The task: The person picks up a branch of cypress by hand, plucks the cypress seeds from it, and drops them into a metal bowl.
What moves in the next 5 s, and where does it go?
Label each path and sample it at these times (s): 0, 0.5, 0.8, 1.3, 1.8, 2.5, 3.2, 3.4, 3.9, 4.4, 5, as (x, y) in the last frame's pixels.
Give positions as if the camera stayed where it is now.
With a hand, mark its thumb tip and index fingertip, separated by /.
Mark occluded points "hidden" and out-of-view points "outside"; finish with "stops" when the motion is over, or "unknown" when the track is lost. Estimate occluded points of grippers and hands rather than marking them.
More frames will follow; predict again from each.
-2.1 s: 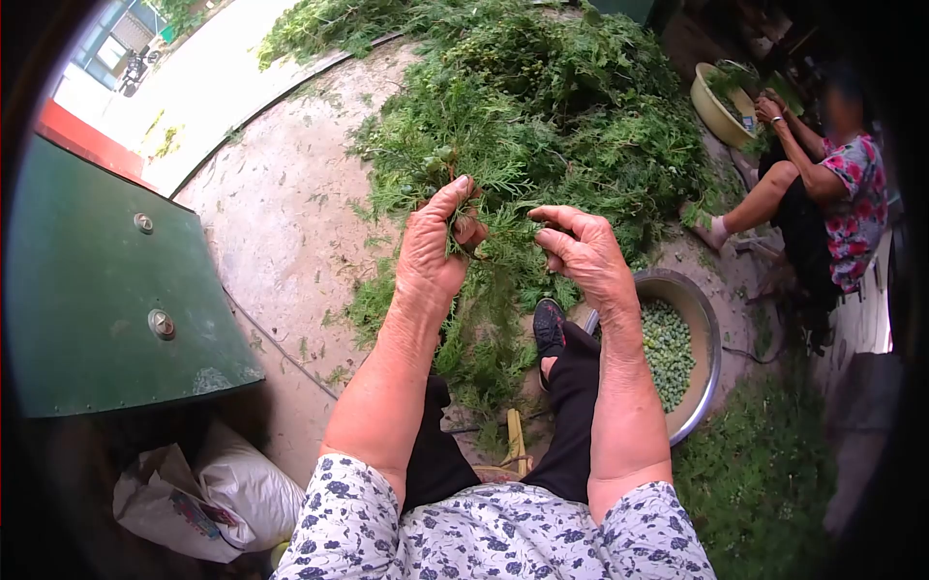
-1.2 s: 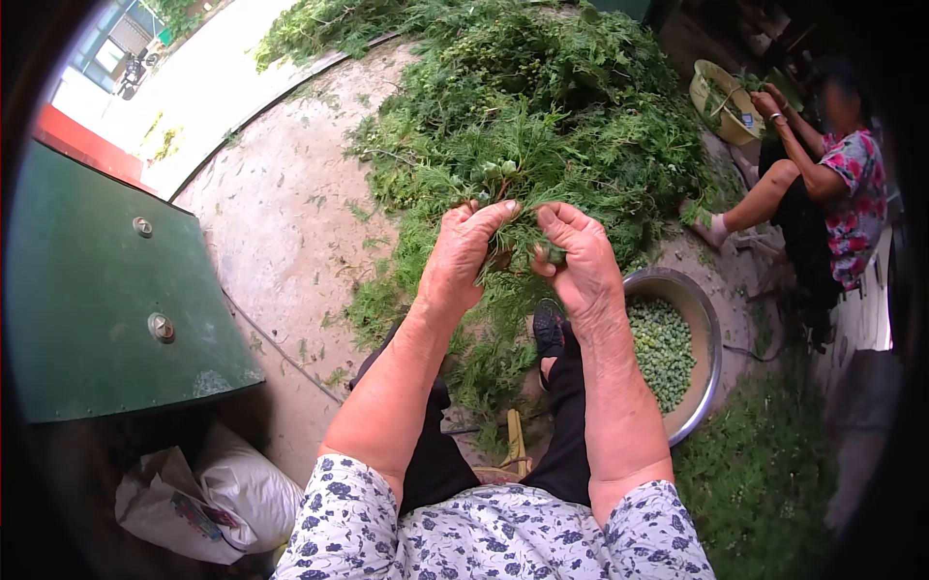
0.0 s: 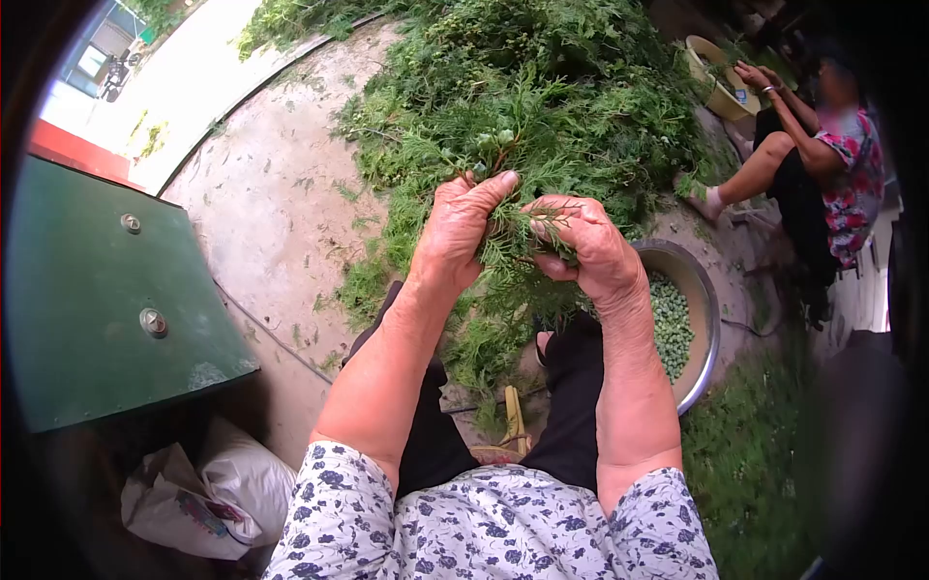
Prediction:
large forked cypress branch: (508, 210) (519, 225) (507, 225) (503, 199) (481, 205) (501, 188) (503, 185) (506, 185) (493, 177) stops
left hand: (511, 173)/(516, 172) (506, 168)/(498, 180) (514, 179)/(509, 191) (516, 228)/(503, 202) (488, 185)/(478, 183) (500, 183)/(501, 191) (501, 174)/(501, 173) (500, 173)/(498, 170) (490, 175)/(482, 172) (501, 175)/(492, 170) (507, 180)/(500, 168)
right hand: (543, 221)/(526, 223) (668, 290)/(664, 279) (689, 329)/(690, 322) (675, 302)/(680, 294) (486, 202)/(499, 171) (530, 178)/(531, 160) (521, 181)/(522, 159) (523, 179)/(524, 160) (556, 159)/(557, 152) (522, 169)/(522, 166) (525, 179)/(517, 162)

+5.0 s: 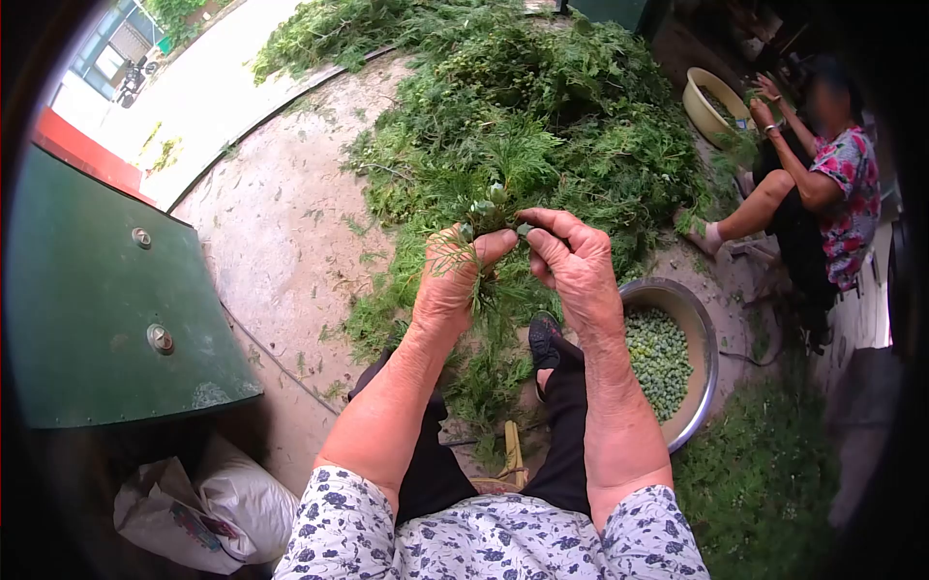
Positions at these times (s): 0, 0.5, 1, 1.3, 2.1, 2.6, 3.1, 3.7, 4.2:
large forked cypress branch: (501, 232) (491, 233) (494, 235) (496, 239) (499, 259) (498, 263) (497, 265) (507, 269) (514, 270)
handful of green cypress seeds: (524, 231) (533, 254) (541, 277) hidden hidden hidden (573, 251) hidden hidden
left hand: (512, 239)/(505, 225) (496, 232)/(491, 226) (486, 222)/(481, 221) (511, 233)/(503, 221) (495, 286)/(520, 251) (483, 294)/(503, 270) (492, 281)/(521, 259) (504, 265)/(506, 260) (509, 269)/(500, 265)
right hand: (528, 236)/(521, 219) (558, 210)/(558, 205) (529, 226)/(521, 227) (538, 223)/(540, 230) (540, 222)/(537, 213) (517, 248)/(514, 225) (591, 206)/(574, 208) (535, 234)/(545, 212) (541, 235)/(549, 225)

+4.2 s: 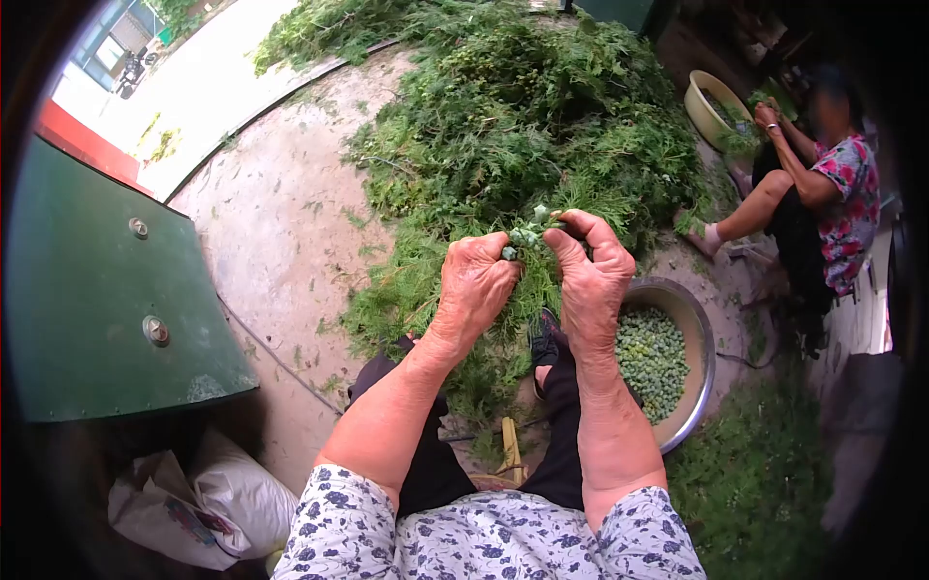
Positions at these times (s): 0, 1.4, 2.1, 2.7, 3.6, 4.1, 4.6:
large forked cypress branch: (523, 264) (526, 265) (513, 264) (511, 265) (517, 272) (504, 258) (511, 256)
handful of green cypress seeds: hidden hidden (590, 246) (558, 261) (555, 255) (553, 252) hidden
left hand: (517, 262)/(509, 258) (497, 271)/(515, 233) (493, 246)/(495, 225) (489, 245)/(492, 234) (496, 253)/(497, 247) (492, 236)/(478, 244) (503, 242)/(493, 245)
right hand: (551, 229)/(559, 219) (549, 243)/(545, 217) (607, 203)/(587, 202) (551, 230)/(538, 239) (536, 234)/(528, 236) (541, 255)/(531, 242) (524, 250)/(527, 248)

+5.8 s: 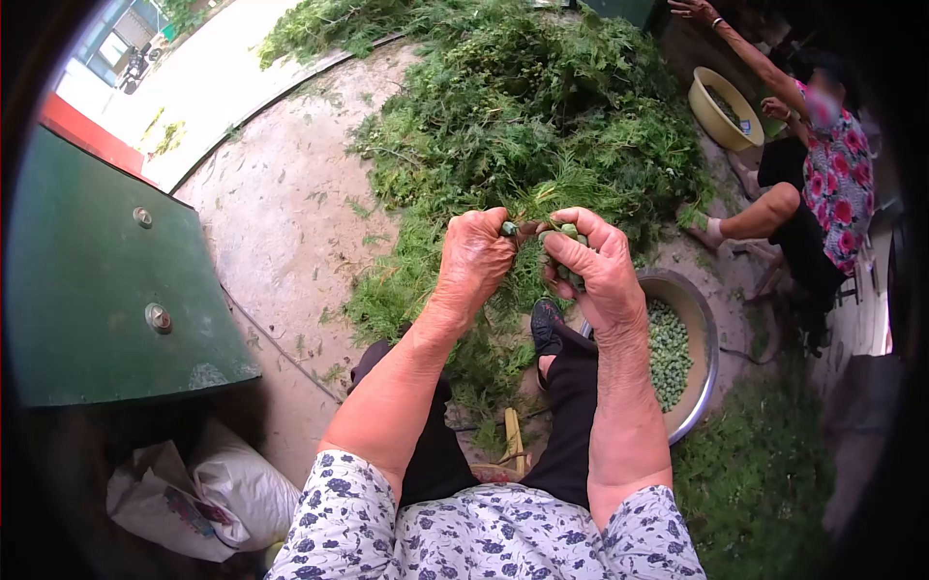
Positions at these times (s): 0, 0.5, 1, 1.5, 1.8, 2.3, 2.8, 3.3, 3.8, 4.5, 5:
large forked cypress branch: (523, 246) (522, 263) (515, 234) (472, 240) (455, 246) (432, 254) (408, 263) (391, 284) (460, 274) (495, 210) (528, 198)
metal bowl: (656, 355) (656, 355) (656, 355) (656, 355) (656, 355) (646, 363) (646, 361) (539, 449) stops
handful of green cypress seeds: (568, 255) (538, 233) (606, 248) (682, 355) hidden hidden hidden hidden hidden hidden hidden
left hand: (523, 229)/(503, 235) (516, 233)/(508, 234) (520, 218)/(497, 233) (446, 174)/(480, 189) (414, 178)/(461, 192) (377, 184)/(420, 185) (344, 195)/(379, 196) (315, 211)/(346, 203) (320, 218)/(335, 219) (376, 246)/(381, 245) (432, 289)/(441, 266)
right hand: (550, 232)/(546, 224) (519, 239)/(528, 217) (602, 213)/(592, 214) (690, 332)/(687, 327) (701, 362)/(702, 354) (715, 398)/(717, 389) (712, 365)/(718, 360) (551, 287)/(554, 231) (526, 257)/(530, 265) (584, 220)/(573, 231) (565, 266)/(548, 258)

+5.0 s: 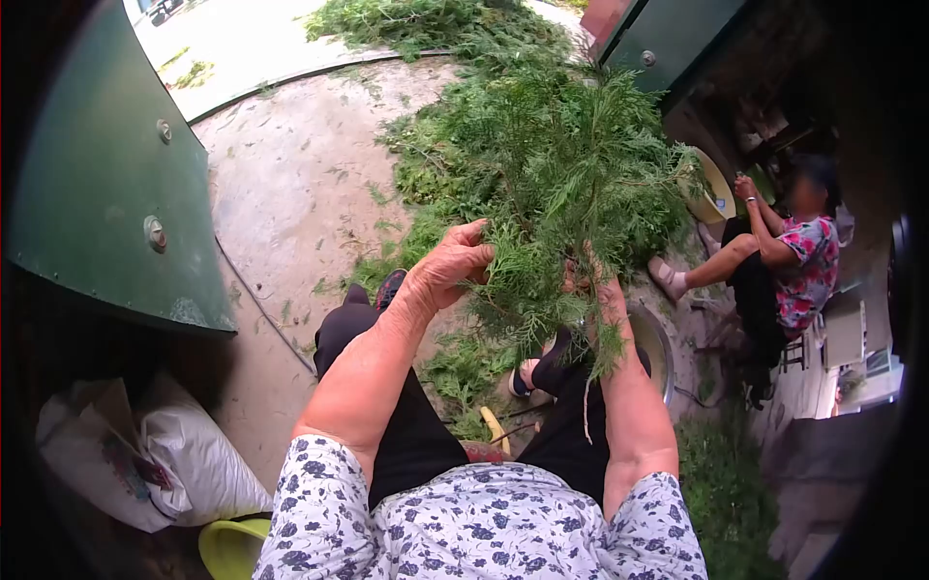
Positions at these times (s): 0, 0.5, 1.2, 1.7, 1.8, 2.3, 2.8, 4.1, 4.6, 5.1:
large forked cypress branch: (573, 203) (593, 219) (562, 187) (484, 231) (479, 299) (421, 19) hidden hidden hidden hidden
left hand: (499, 248)/(504, 234) (427, 184)/(431, 179) (399, 161)/(404, 160) (356, 169)/(355, 164) (356, 173)/(356, 170) (364, 171)/(366, 167) (363, 167)/(369, 166) (456, 195)/(455, 191) (427, 208)/(423, 186) (412, 209)/(405, 194)
right hand: (591, 259)/(576, 252) (604, 269)/(580, 253) (574, 241)/(554, 241) (530, 227)/(548, 242) (517, 267)/(534, 273) outside (525, 193)/(522, 192) (500, 286)/(495, 279) (491, 297)/(486, 284) (537, 103)/(538, 92)

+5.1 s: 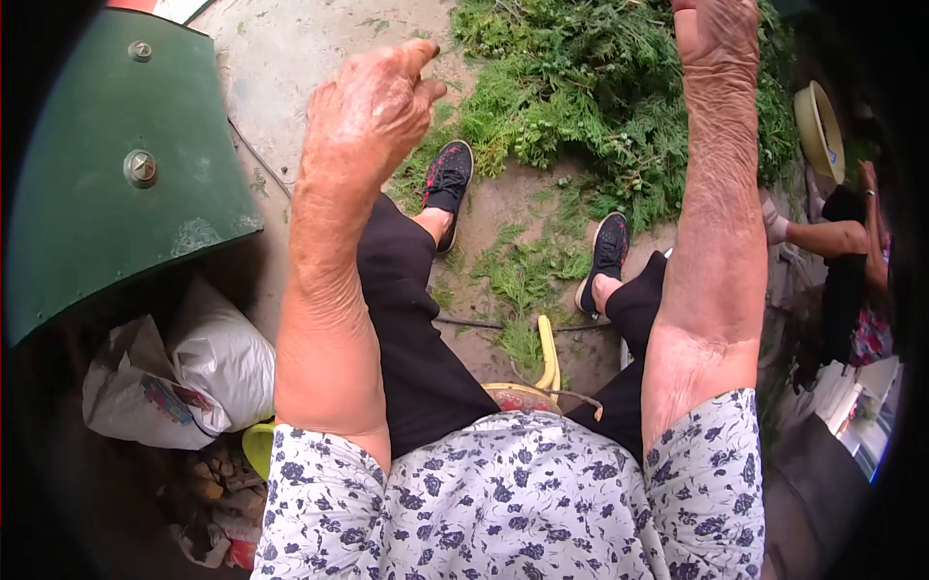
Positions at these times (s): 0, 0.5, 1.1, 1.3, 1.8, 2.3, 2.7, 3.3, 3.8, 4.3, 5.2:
bunch of thin cypress sprigs: (523, 278) (523, 278) (523, 278) (523, 278) (504, 281) (520, 264) (534, 206) (553, 87) (569, 89) (636, 123) (609, 109)
left hand: (436, 82)/(427, 52) (487, 103)/(487, 68) (497, 126)/(496, 89) (506, 130)/(507, 96) (512, 135)/(521, 100) (503, 137)/(507, 103) (501, 138)/(502, 106) (511, 116)/(520, 37) (511, 69)/(541, 79) (515, 90)/(539, 99) (508, 121)/(557, 94)
right hand: outside (500, 311)/(502, 298) (518, 307)/(521, 273) (518, 289)/(554, 285) (495, 294)/(502, 289) (533, 259)/(525, 248) (551, 198)/(541, 190) (550, 114)/(540, 75) (686, 95)/(675, 79) (738, 116)/(739, 94) (752, 123)/(750, 97)

